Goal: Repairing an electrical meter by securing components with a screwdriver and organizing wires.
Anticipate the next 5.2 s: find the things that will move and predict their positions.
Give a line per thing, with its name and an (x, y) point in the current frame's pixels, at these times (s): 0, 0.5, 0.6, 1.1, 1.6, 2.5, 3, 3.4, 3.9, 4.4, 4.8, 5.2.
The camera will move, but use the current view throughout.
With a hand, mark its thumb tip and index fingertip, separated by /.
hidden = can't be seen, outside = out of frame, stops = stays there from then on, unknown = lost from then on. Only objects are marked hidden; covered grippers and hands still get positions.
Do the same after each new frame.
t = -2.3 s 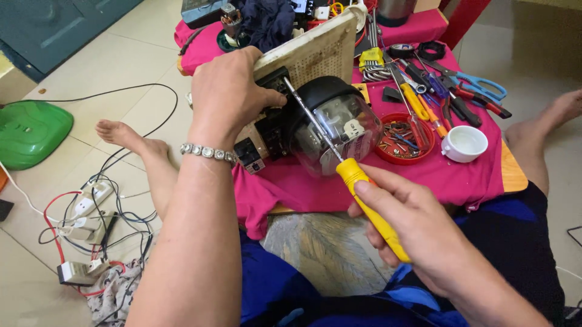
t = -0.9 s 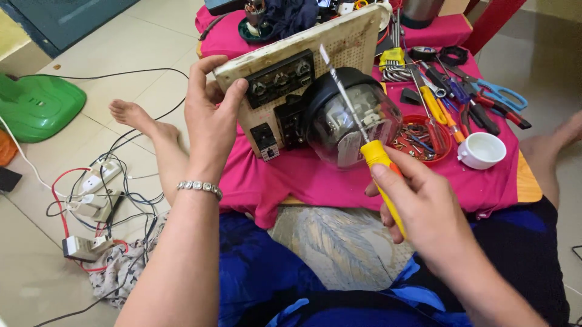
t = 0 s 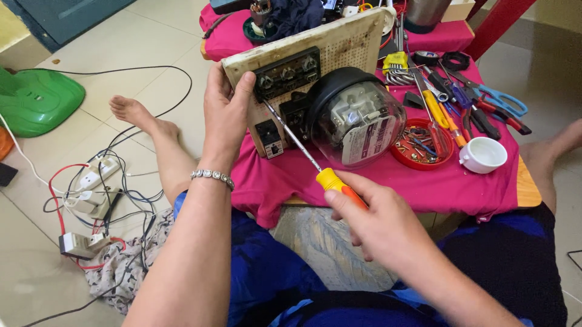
right hand: (334, 197)/(329, 177) (355, 173)/(319, 179) (340, 193)/(325, 185) (353, 179)/(332, 190) (361, 175)/(320, 192) (349, 187)/(332, 182) (342, 199)/(331, 179) (342, 196)/(330, 178) (335, 203)/(328, 181) (356, 179)/(334, 193) (339, 190)/(321, 179) (352, 181)/(333, 214)

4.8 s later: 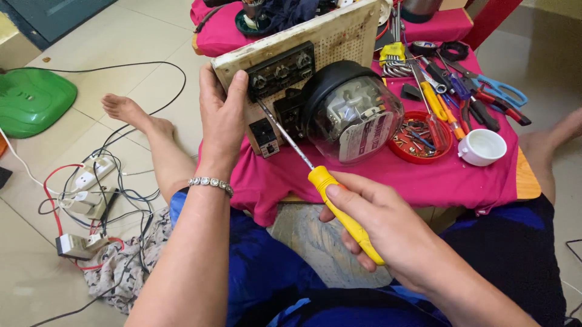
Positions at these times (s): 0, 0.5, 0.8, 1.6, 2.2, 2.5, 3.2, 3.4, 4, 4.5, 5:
electric meter on white perforated board: (306, 83) (306, 84) (308, 83) (311, 83) (306, 85) (300, 91) (304, 143) (310, 151) (314, 145) (322, 137) (322, 134)
large yellow and orange screwdriver: (321, 179) (326, 179) (334, 180) (421, 125) (443, 153) stops
left hand: (242, 77)/(234, 60) (242, 77)/(235, 62) (243, 78)/(232, 60) (240, 80)/(229, 62) (241, 105)/(241, 92) (232, 111)/(236, 107) (253, 179)/(287, 170) (263, 194)/(295, 186) (268, 185)/(299, 189) (288, 181)/(315, 198) (291, 187)/(322, 197)
right hand: (334, 189)/(316, 177) (348, 179)/(329, 212) (358, 185)/(341, 214) (417, 135)/(436, 121) (375, 137)/(384, 134) (378, 120)/(399, 112) (374, 74)/(381, 59) (362, 84)/(371, 63) (374, 105)/(382, 111) (391, 115)/(385, 109) (389, 114)/(392, 116)

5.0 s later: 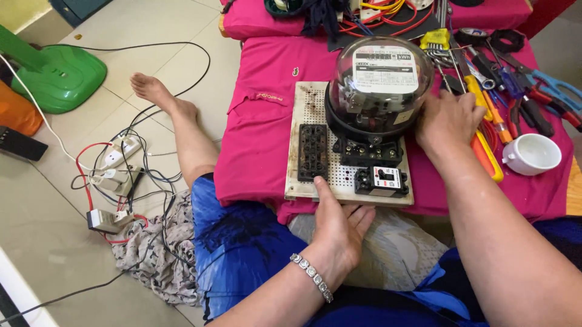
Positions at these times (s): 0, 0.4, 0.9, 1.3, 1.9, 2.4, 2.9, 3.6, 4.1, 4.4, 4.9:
yellow three-outlet socket cover: hidden hidden (439, 57) (482, 40) (331, 143) (284, 144) (312, 151) (319, 155) (317, 151) stops
left hand: (314, 180)/(344, 190) (314, 181)/(342, 190) (334, 178)/(355, 193) (378, 214)/(377, 236) (323, 153)/(313, 131) (275, 150)/(272, 141) (303, 152)/(300, 149) (314, 145)/(302, 131) (297, 133)/(289, 141) (306, 151)/(286, 161) (290, 131)/(287, 158)
right hand: (420, 103)/(422, 106) (418, 105)/(420, 99) (426, 98)/(432, 77) (475, 87)/(500, 46) (344, 194)/(346, 149) (354, 196)/(345, 180) (363, 191)/(353, 180) (338, 204)/(332, 177) (430, 184)/(429, 175) (421, 190)/(412, 183) (432, 154)/(411, 170)

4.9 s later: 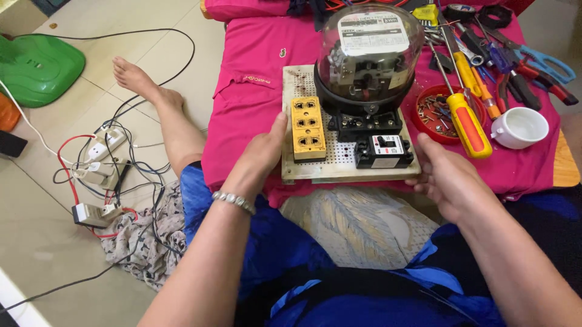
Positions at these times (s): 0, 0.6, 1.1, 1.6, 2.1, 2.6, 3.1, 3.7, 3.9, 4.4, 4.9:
electric meter on white perforated board: (352, 105) (350, 100) (345, 86) stops
yellow three-outlet socket cover: (307, 128) (309, 128) (305, 112) (306, 118) (312, 126) (313, 127) (313, 125) (315, 119) stops
left hand: (281, 115)/(279, 145) (307, 101)/(294, 125) (303, 86)/(292, 108) (309, 90)/(290, 118) (310, 108)/(270, 103) (338, 157)/(297, 99) (335, 155)/(292, 100) (317, 154)/(284, 101) (315, 153)/(286, 100) (324, 154)/(306, 107) (324, 153)/(297, 103)
right hand: (425, 137)/(404, 155) (410, 129)/(400, 142) (402, 105)/(393, 120) (401, 115)/(395, 128) (414, 135)/(413, 140) (411, 142)/(408, 132) (339, 142)/(335, 125) (307, 149)/(331, 114) (303, 148)/(330, 116) (299, 148)/(327, 117) (314, 152)/(322, 123)

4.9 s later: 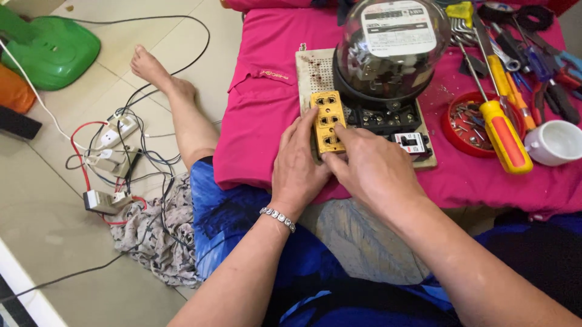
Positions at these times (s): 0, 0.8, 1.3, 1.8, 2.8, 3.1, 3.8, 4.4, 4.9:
large yellow and orange screwdriver: (492, 113) (488, 109) (491, 105) (436, 116) (432, 121) stops
screwdriver with translucent red handle: hidden hidden hidden hidden (496, 104) (496, 104) (496, 104) (496, 104) (509, 102)
right hand: (329, 158)/(339, 128) (484, 117)/(508, 108) (497, 121)/(520, 112) (444, 124)/(458, 125) (520, 130)/(514, 123) (516, 132)/(514, 124) (472, 155)/(481, 147) (516, 146)/(509, 139) (516, 130)/(530, 112)

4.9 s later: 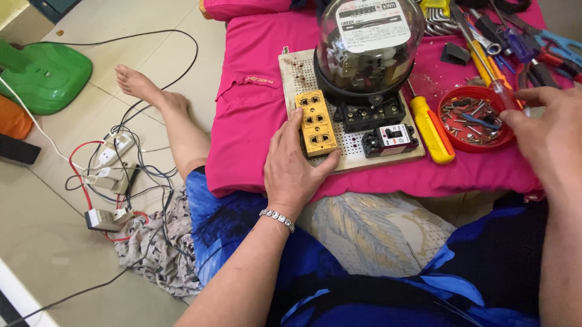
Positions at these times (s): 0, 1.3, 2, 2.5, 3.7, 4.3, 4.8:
screwdriver with translucent red handle: (498, 86) (477, 85) stops
small metal screw: hidden (457, 98) (315, 116) (316, 104) (317, 103) (319, 103) hidden
right hand: (510, 114)/(523, 94) (466, 105)/(463, 96) (325, 122)/(318, 114) (324, 104)/(317, 98) (326, 109)/(316, 100) (330, 109)/(318, 105) (396, 96)/(389, 87)

